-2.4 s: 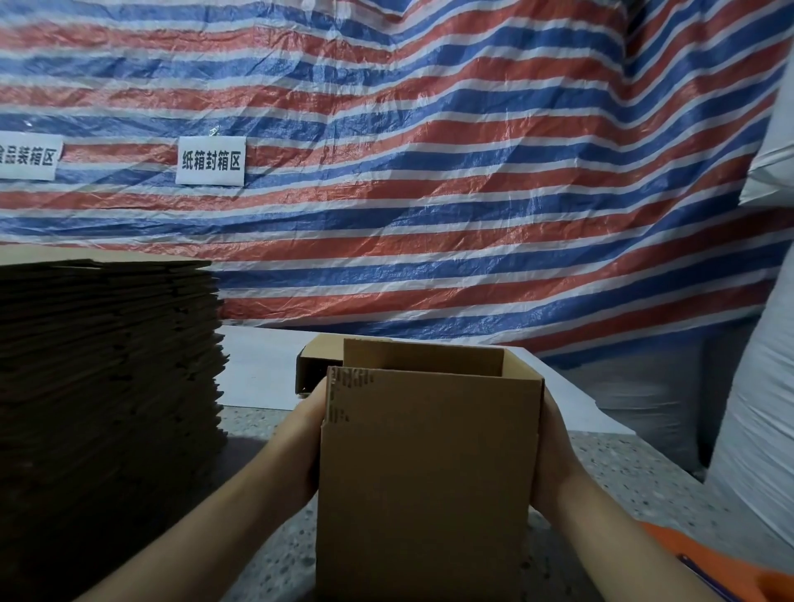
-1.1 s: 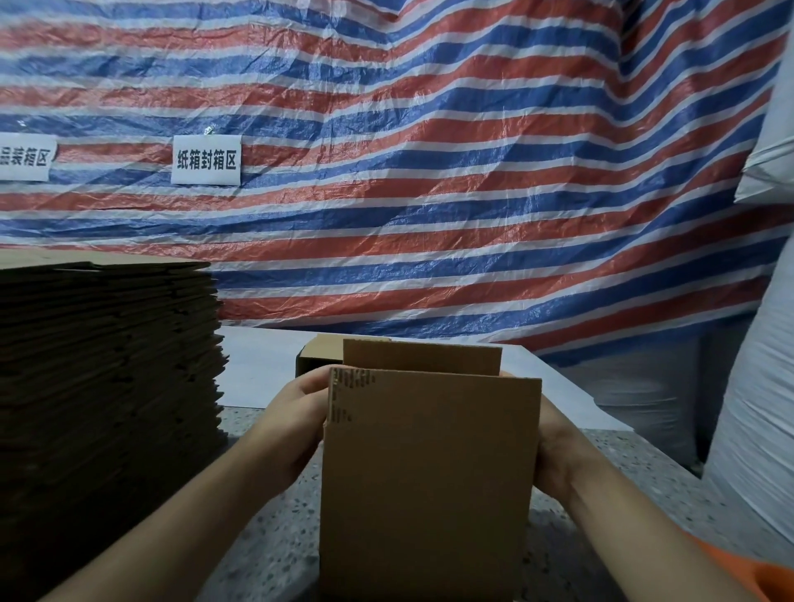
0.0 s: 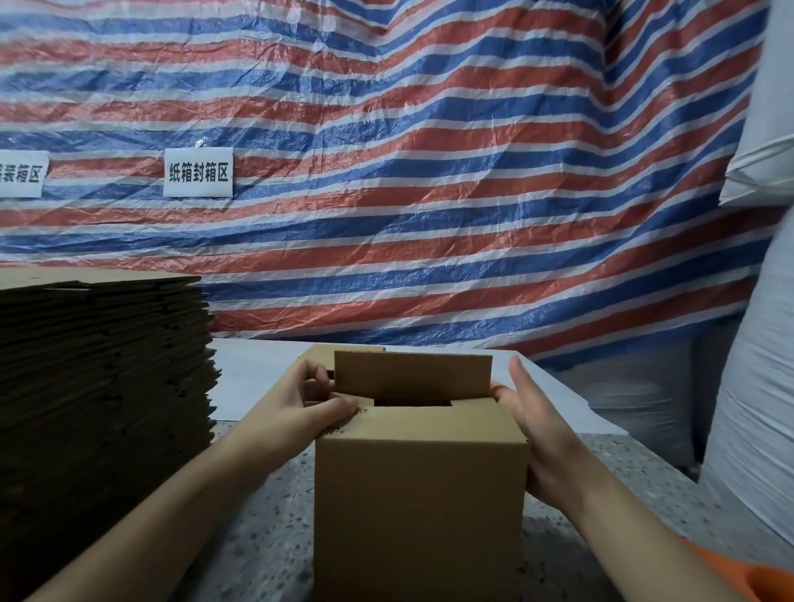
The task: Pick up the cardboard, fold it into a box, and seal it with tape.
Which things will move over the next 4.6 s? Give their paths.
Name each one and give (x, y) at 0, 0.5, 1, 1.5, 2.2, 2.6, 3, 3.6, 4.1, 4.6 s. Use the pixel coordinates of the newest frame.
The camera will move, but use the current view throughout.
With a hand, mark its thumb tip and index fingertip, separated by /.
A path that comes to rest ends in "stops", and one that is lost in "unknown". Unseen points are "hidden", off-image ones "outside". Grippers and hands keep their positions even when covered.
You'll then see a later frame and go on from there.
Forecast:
brown cardboard box: (419, 484) (421, 492) (422, 497) (424, 501) (423, 508) (422, 507) (424, 508) (419, 490) stops
orange and blue tape dispenser: (744, 576) (744, 576) (744, 576) (744, 576) outside outside (586, 328) (421, 327) (406, 335) (394, 342)
left hand: (356, 396)/(337, 386) (358, 396)/(348, 331) (361, 393)/(369, 398) (460, 436)/(449, 399) (459, 434)/(447, 401) (455, 432)/(441, 406) (459, 437)/(447, 403) (399, 372)/(420, 390) (335, 312)/(367, 345) (353, 340)/(363, 346)
right hand: (497, 355)/(453, 379) (470, 390)/(459, 353) (476, 394)/(455, 410) (476, 395)/(452, 407) (618, 522)/(663, 509) (664, 585)/outside (547, 287)/(553, 327) (418, 284)/(436, 317) (404, 299)/(429, 328) (397, 305)/(424, 331)

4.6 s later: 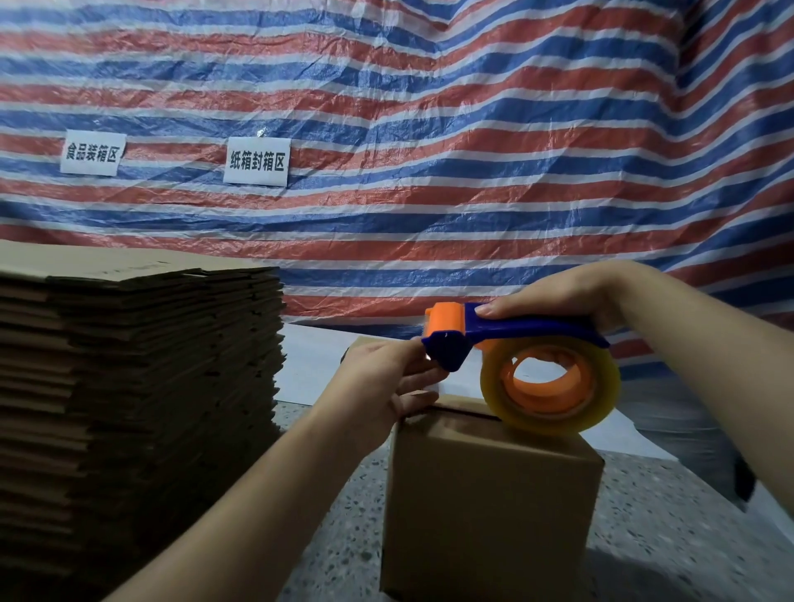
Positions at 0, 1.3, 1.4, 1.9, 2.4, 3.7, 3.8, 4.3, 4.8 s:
orange and blue tape dispenser: (528, 364) (558, 379) (555, 378) (548, 374) (549, 375) (625, 385) (625, 391) (628, 394) (699, 410)
left hand: (430, 344)/(438, 350) (393, 378)/(392, 401) (392, 381)/(392, 404) (388, 392)/(381, 420) (402, 427)/(369, 471) (418, 384)/(416, 421) (410, 387)/(414, 417) (523, 444)/(476, 408) (519, 440)/(471, 433)
right hand: (480, 315)/(494, 340) (486, 359)/(529, 367) (484, 361)/(526, 367) (478, 361)/(522, 367) (478, 363)/(522, 370) (547, 377)/(595, 380) (543, 380)/(594, 384) (539, 377)/(595, 381) (607, 391)/(649, 398)

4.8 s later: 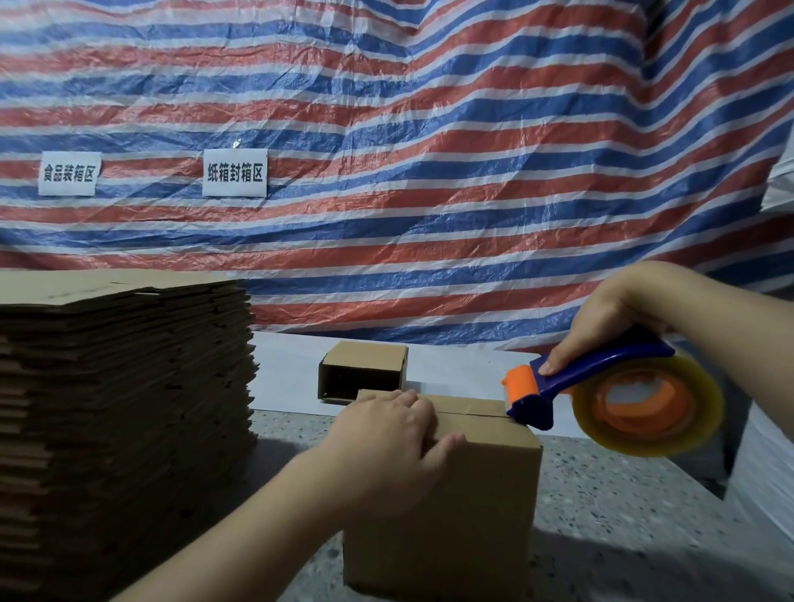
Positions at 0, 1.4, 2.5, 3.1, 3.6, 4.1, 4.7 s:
brown cardboard box: (442, 494) (442, 492) (440, 497) (439, 496) (440, 469) (453, 481) (458, 373)
orange and blue tape dispenser: (618, 393) (680, 411) (692, 570) stops
left hand: (464, 432)/(426, 428) (551, 462)/(511, 419) (549, 459)/(516, 417) (528, 399)/(496, 349) (340, 422)/(355, 435) (385, 443)/(390, 443) (417, 365)/(415, 352)
right hand: (547, 381)/(596, 384) (592, 411)/(649, 405) (518, 415)/(508, 433) (545, 443)/(517, 466) (501, 455)/(524, 456) (501, 458)/(503, 471) (496, 364)/(501, 368)

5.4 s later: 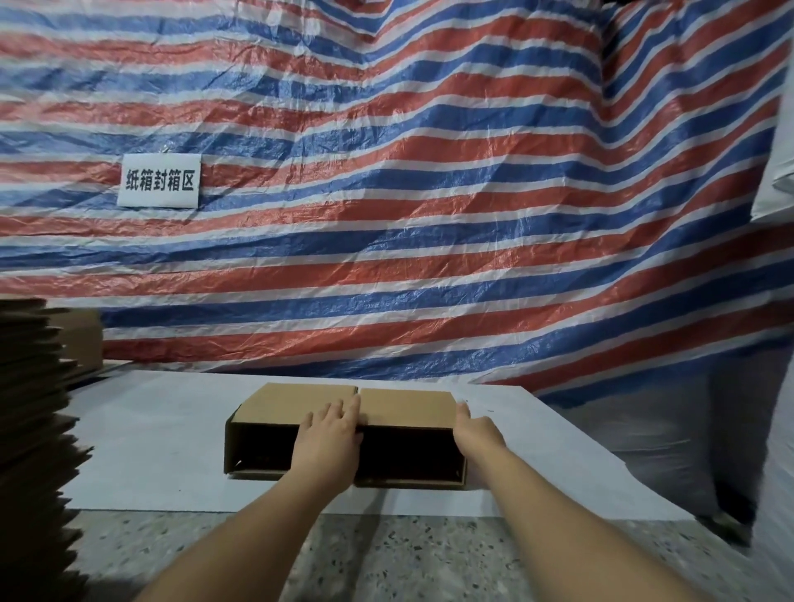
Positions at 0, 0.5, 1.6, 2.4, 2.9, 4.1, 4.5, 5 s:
brown cardboard box: (409, 437) (411, 467) stops
brown cardboard box: outside outside outside (286, 254) (411, 335) (421, 522) (407, 568) (407, 562)
left hand: (358, 425)/(358, 383) (385, 408)/(372, 410) outside unknown
right hand: (463, 400)/(475, 425) (492, 387)/(495, 400) (336, 269)/(386, 326) outside/(475, 13) unknown

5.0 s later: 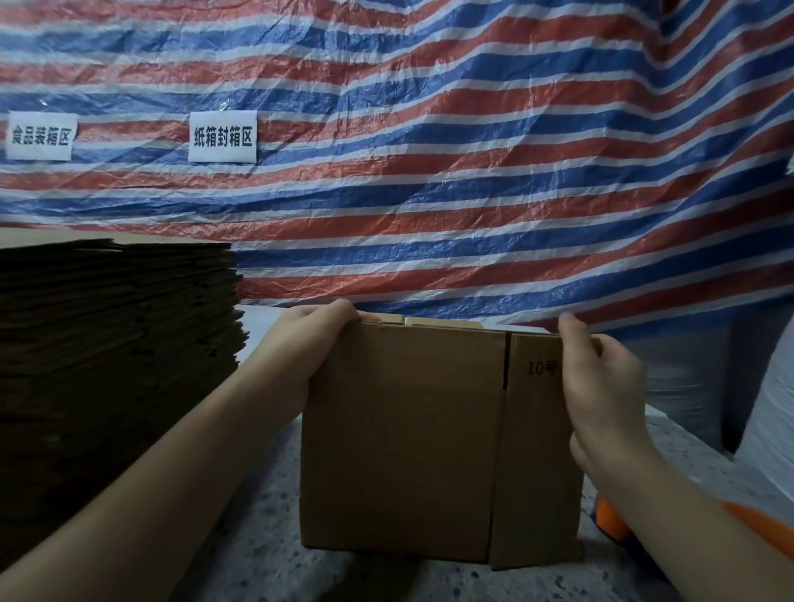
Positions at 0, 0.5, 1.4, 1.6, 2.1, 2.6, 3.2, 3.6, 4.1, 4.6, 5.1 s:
brown cardboard box: (440, 443) (437, 442) (472, 448) (470, 447) (469, 446) (473, 444) (466, 448) (464, 452) (465, 455) (466, 464) (466, 464)
left hand: (369, 311)/(371, 322) (342, 306)/(345, 301) (376, 334)/(425, 355) (388, 343)/(424, 360) (397, 351)/(385, 328) (394, 346)/(420, 359) (386, 317)/(411, 357) (405, 343)/(409, 366) (404, 359)/(385, 306) (394, 353)/(402, 359) (440, 350)/(441, 334)
right hand: (567, 312)/(559, 356) (560, 314)/(535, 341) (581, 318)/(511, 354) (555, 367)/(529, 379) (555, 359)/(518, 377) (553, 352)/(515, 370) (521, 359)/(509, 382) (520, 361)/(498, 379) (527, 368)/(499, 342) (531, 367)/(510, 381) (532, 367)/(499, 368)

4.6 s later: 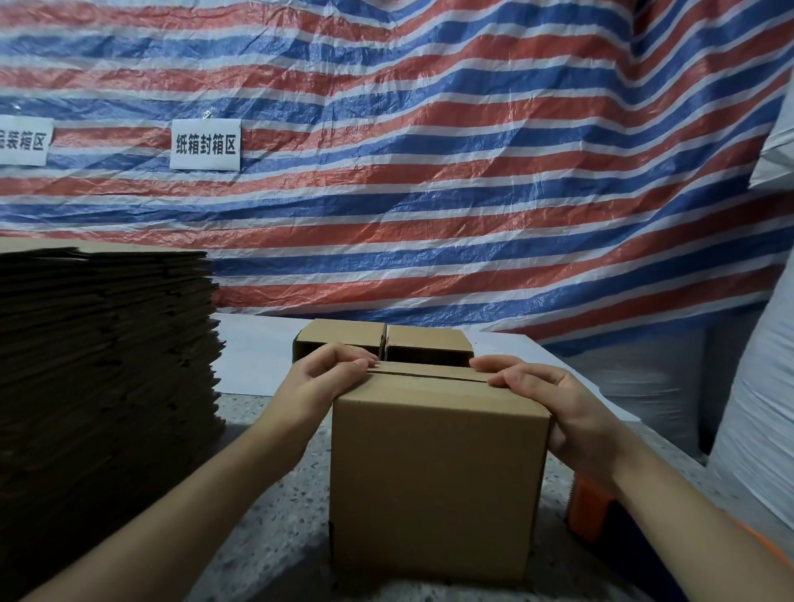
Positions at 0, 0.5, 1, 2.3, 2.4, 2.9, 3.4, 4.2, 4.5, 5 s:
orange and blue tape dispenser: (639, 542) (639, 542) (639, 542) (644, 530) (635, 462) (484, 305) (474, 317) (449, 322) (485, 309) (466, 325)
left hand: (368, 362)/(376, 368) (410, 358)/(414, 343) (463, 422)/(462, 377) (471, 411)/(463, 386) (472, 412)/(461, 388) (477, 414)/(468, 381) (430, 350)/(443, 376) (372, 327)/(380, 323) (357, 329)/(365, 332) (335, 319)/(336, 352)
right hand: (502, 374)/(481, 388) (502, 374)/(471, 376) (500, 377)/(471, 378) (598, 500)/(646, 514) (596, 441)/(634, 463) (460, 229)/(474, 284) (442, 264)/(467, 306) (409, 277)/(442, 306) (434, 268)/(475, 296) (414, 295)/(454, 305)

